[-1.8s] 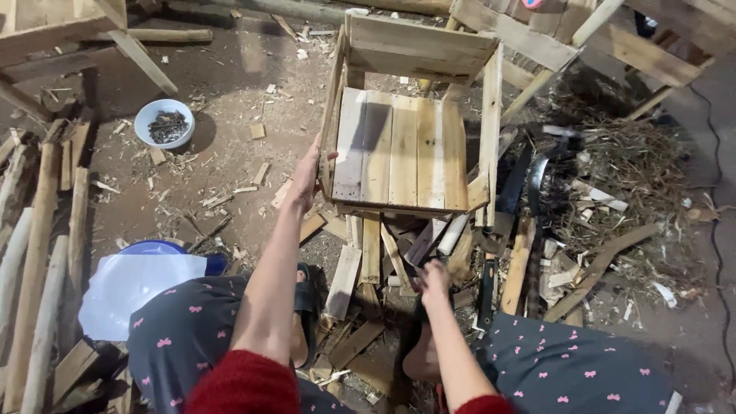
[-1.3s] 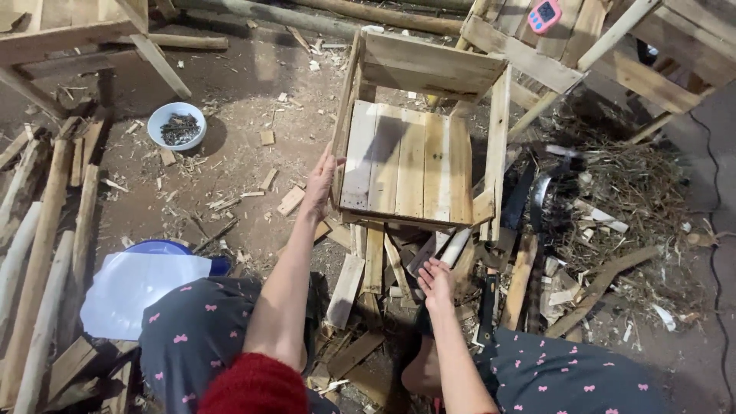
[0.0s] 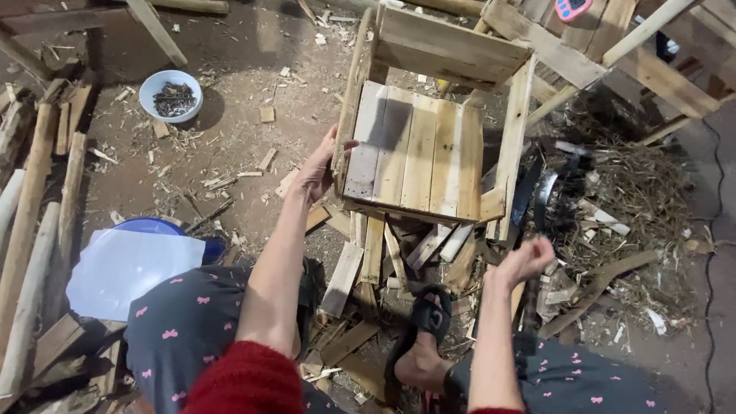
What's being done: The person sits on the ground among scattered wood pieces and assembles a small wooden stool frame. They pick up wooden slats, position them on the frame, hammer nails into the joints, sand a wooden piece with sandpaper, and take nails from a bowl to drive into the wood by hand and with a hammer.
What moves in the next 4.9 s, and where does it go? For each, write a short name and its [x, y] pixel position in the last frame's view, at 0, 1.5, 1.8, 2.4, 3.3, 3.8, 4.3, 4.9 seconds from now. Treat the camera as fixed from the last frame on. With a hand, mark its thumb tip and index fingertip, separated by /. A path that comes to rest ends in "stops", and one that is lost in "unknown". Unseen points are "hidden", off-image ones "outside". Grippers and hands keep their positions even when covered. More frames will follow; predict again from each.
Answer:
small wooden stool frame: [423, 144] [430, 144] [432, 143] [424, 132] [390, 149] [412, 154] [416, 150] [408, 154]
flat wooden slat with nail holes: [352, 90] [353, 98] [350, 97] [364, 74] [457, 111] [469, 121] [514, 125] [480, 135]
left hand: [339, 138]/[337, 121] [342, 138]/[361, 146] [340, 136]/[351, 153] [361, 104]/[364, 124] [460, 168]/[429, 186] [467, 177]/[444, 197] [438, 168]/[447, 170] [452, 170]/[439, 190]
right hand: [526, 243]/[541, 238] [491, 209]/[499, 203] [491, 208]/[496, 202] [481, 210]/[486, 202] [429, 249]/[433, 240] [473, 178]/[459, 176] [486, 168]/[483, 155] [457, 178]/[458, 170]

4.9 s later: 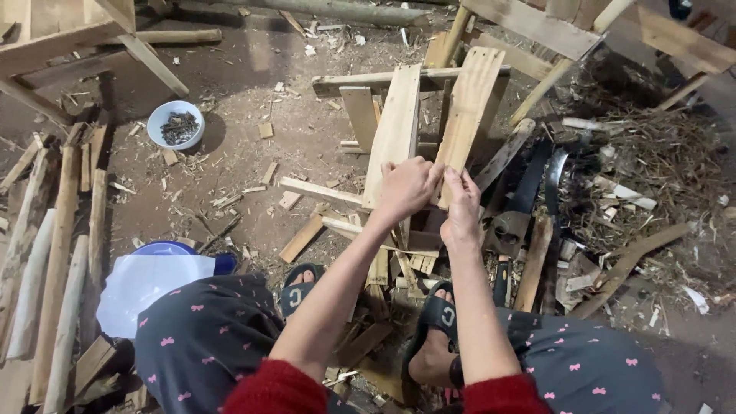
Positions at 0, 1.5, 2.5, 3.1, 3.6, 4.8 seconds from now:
flat wooden slat with nail holes: [467, 121] [458, 127] [467, 130] [460, 131] [461, 130] [451, 110]
left hand: [439, 161]/[431, 183] [443, 161]/[432, 184] [456, 161]/[439, 177] [447, 165]/[434, 150] [448, 164]/[439, 168] [336, 238]/[332, 249]
right hand: [449, 168]/[450, 159] [475, 158]/[460, 164] [528, 302]/[518, 304] [464, 196]/[461, 187] [453, 196]/[458, 181] [447, 154]/[444, 143]

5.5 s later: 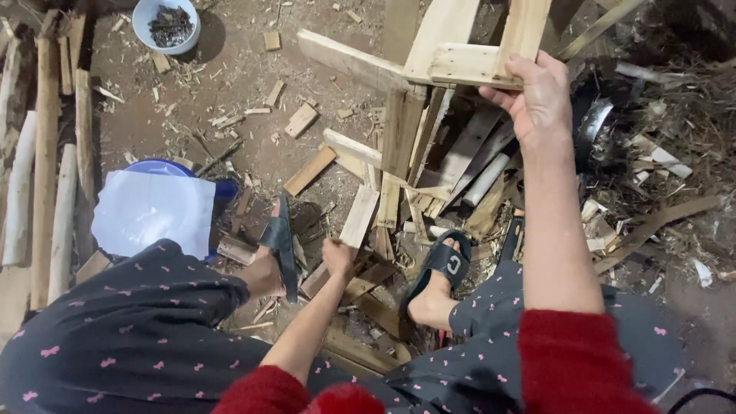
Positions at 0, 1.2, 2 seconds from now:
small wooden stool frame: [428, 58] [436, 69] [416, 79]
flat wooden slat with nail holes: [526, 21] [533, 24] [493, 43]
left hand: [340, 246]/[340, 243] [355, 251]/[346, 228] [227, 164]/[228, 161]
right hand: [514, 60]/[513, 49] [515, 85]/[516, 72] [475, 119]/[484, 96]

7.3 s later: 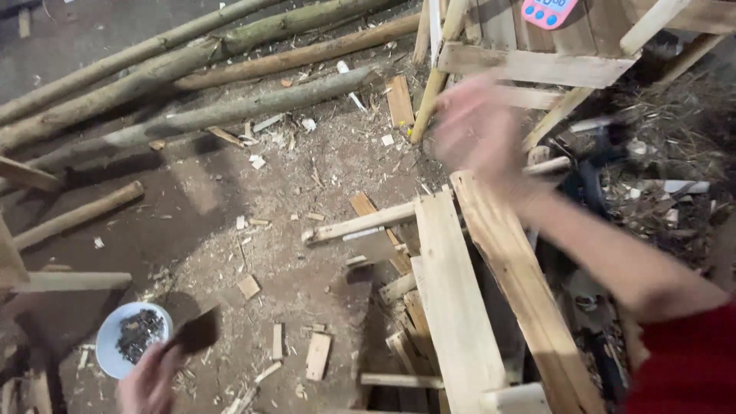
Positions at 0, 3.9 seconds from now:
dark brown sandpaper piece: [197, 332] [723, 345]
left hand: [200, 348]/[204, 329] outside
right hand: [451, 137]/[455, 115] outside

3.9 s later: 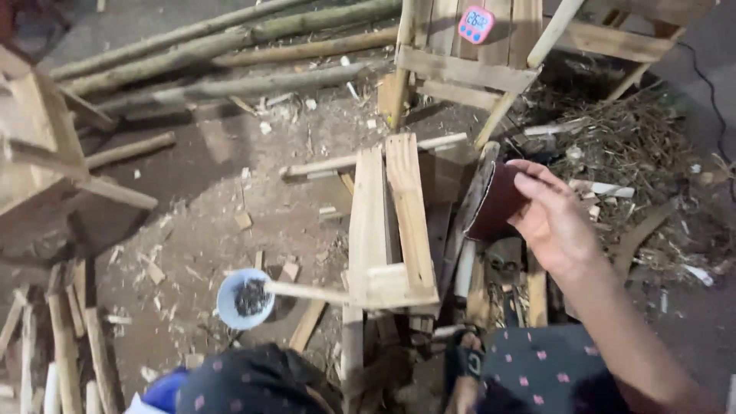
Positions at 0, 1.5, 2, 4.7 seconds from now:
small wooden stool frame: [370, 247] [351, 194] [346, 198] [343, 193]
flat wooden slat with nail holes: [409, 213] [394, 167] stops
dark brown sandpaper piece: [495, 202] [422, 246] [419, 246] [428, 246]
left hand: [211, 390]/[211, 380] [402, 267]/[386, 214] [406, 267]/[391, 226] outside
right hand: [518, 173]/[512, 157] [393, 201]/[397, 197] [393, 201]/[401, 196] [398, 215]/[399, 208]

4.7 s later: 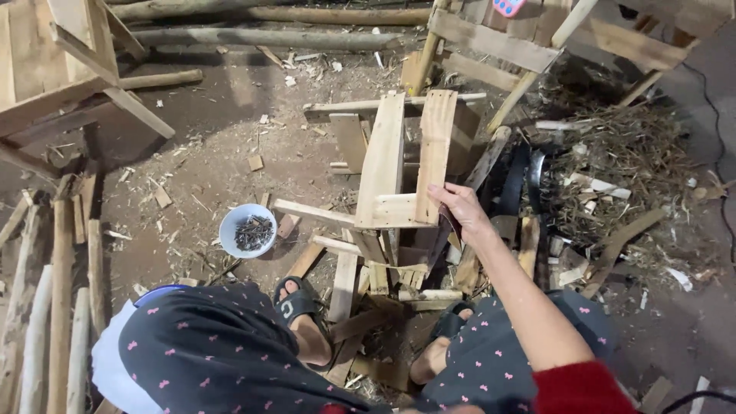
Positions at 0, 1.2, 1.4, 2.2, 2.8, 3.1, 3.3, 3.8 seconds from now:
small wooden stool frame: [379, 178] [378, 177] [380, 178] [386, 181] [392, 180] [397, 180] [399, 178] [396, 173]
dark brown sandpaper piece: [451, 224] [451, 222] [451, 225] [452, 230] [563, 259] [571, 301] [532, 294] hidden
left hand: outside [259, 231]/[250, 227] [262, 204]/[244, 195] [436, 233]/[429, 200] stops
right hand: [429, 190]/[430, 188] [427, 192]/[427, 192] [427, 192]/[429, 193] [429, 188]/[431, 191] [565, 217]/[563, 221] [578, 270]/[590, 281] [542, 265]/[540, 277] [529, 290]/[543, 298]

